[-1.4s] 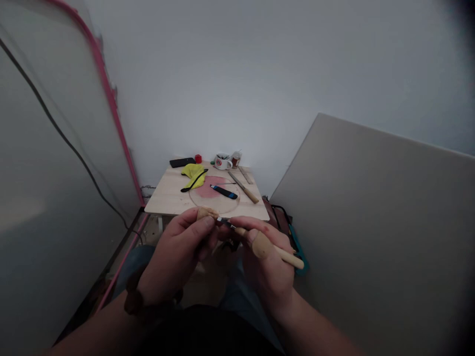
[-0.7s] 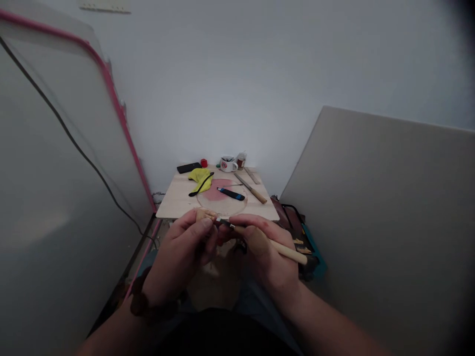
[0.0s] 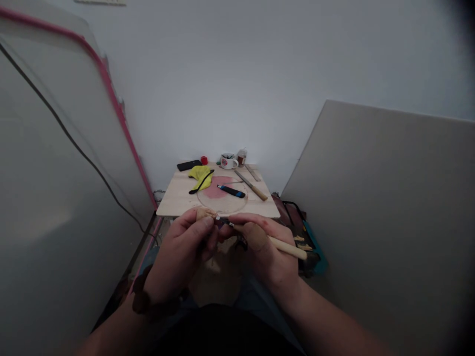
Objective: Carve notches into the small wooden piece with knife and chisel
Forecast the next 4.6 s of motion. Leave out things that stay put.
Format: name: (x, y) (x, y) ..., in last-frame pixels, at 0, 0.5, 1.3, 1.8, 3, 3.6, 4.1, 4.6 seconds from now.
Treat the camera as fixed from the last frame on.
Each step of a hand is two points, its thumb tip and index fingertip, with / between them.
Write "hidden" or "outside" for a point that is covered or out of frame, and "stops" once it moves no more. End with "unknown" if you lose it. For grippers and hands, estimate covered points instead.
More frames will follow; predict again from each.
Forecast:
small carved wooden piece: (206, 214) (207, 215) (210, 215) (210, 216) (210, 218) (212, 221) (214, 220) (209, 216)
left hand: (217, 215)/(215, 236) (218, 216)/(217, 232) (222, 218)/(225, 231) (221, 218)/(222, 232) (220, 220)/(219, 236) (223, 223)/(224, 238) (227, 223)/(226, 237) (219, 214)/(213, 238)

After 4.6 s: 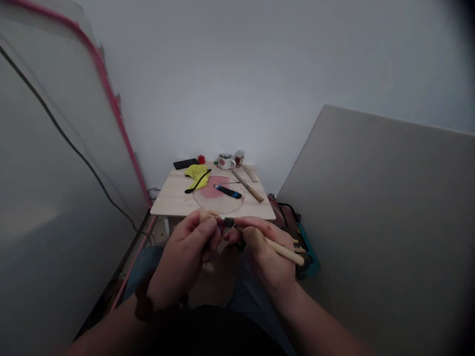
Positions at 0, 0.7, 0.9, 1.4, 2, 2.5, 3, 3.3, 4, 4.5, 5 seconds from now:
small carved wooden piece: (209, 216) (213, 217) (214, 219) (216, 220) (217, 221) (218, 220) (218, 221) (219, 221) (222, 219) stops
wooden-handled chisel: (264, 240) (265, 244) (266, 245) (268, 246) (269, 247) (270, 249) (270, 249) (270, 249) (266, 246) (273, 245) (268, 244)
left hand: (219, 214)/(213, 238) (223, 221)/(224, 234) (224, 222)/(225, 237) (226, 224)/(227, 238) (229, 227)/(226, 244) (229, 225)/(230, 239) (230, 225)/(230, 241) (229, 226)/(226, 242) (233, 223)/(229, 237) (231, 215)/(224, 236) (231, 221)/(229, 237)
right hand: (240, 227)/(232, 223) (244, 234)/(234, 227) (246, 234)/(234, 229) (247, 237)/(235, 230) (248, 238)/(235, 232) (253, 240)/(240, 233) (253, 239)/(240, 233) (253, 239)/(241, 232) (248, 237)/(236, 230) (253, 239)/(245, 226) (250, 236)/(238, 228)

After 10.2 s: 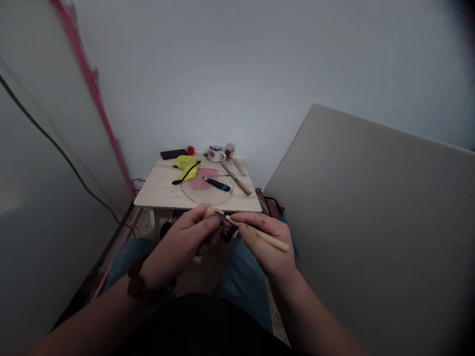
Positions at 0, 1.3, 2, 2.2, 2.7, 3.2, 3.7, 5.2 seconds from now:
wooden-handled chisel: (255, 231) (269, 236) (259, 242) (259, 242) (257, 238) (258, 238) (257, 239) (233, 237)
left hand: (225, 216)/(223, 229) (224, 209)/(225, 216) (225, 212)/(223, 222) (224, 213)/(222, 225) (225, 216)/(227, 221) (225, 217)/(230, 220) (226, 222)/(234, 221) unknown
right hand: (236, 231)/(231, 220) (250, 228)/(243, 220) (246, 238)/(234, 219) (245, 240)/(235, 220) (244, 239)/(232, 220) (244, 240)/(233, 221) (243, 240)/(230, 224) (231, 245)/(213, 220)

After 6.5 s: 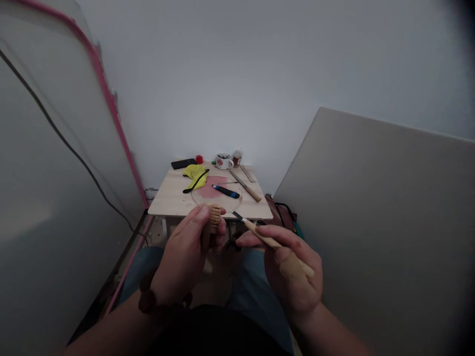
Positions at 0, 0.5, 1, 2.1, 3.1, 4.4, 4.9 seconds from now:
wooden-handled chisel: (272, 243) (273, 247) (266, 249) (266, 252) (262, 249) (265, 249) (265, 255)
left hand: (211, 205)/(223, 217) (222, 213)/(229, 228) (234, 229)/(231, 231) (237, 223)/(231, 236) (237, 225)/(230, 240) (237, 231)/(234, 232) (235, 231)/(227, 242)
right hand: (275, 252)/(256, 228) (257, 241)/(247, 231) (249, 245)/(237, 235) (251, 249)/(239, 233) (249, 244)/(236, 232) (249, 243)/(239, 232) (248, 248)/(238, 237)

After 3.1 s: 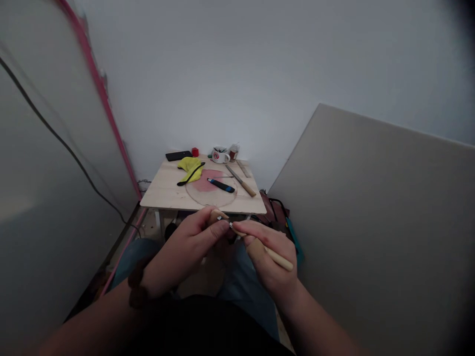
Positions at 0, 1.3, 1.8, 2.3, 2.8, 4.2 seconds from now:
wooden-handled chisel: (257, 243) (260, 244) (260, 249) (255, 246) (256, 230) (263, 245)
right hand: (244, 238)/(232, 226) (244, 237)/(234, 226) (243, 242)/(233, 231) (240, 239)/(232, 229) (244, 218)/(236, 218) (248, 239)/(237, 229)

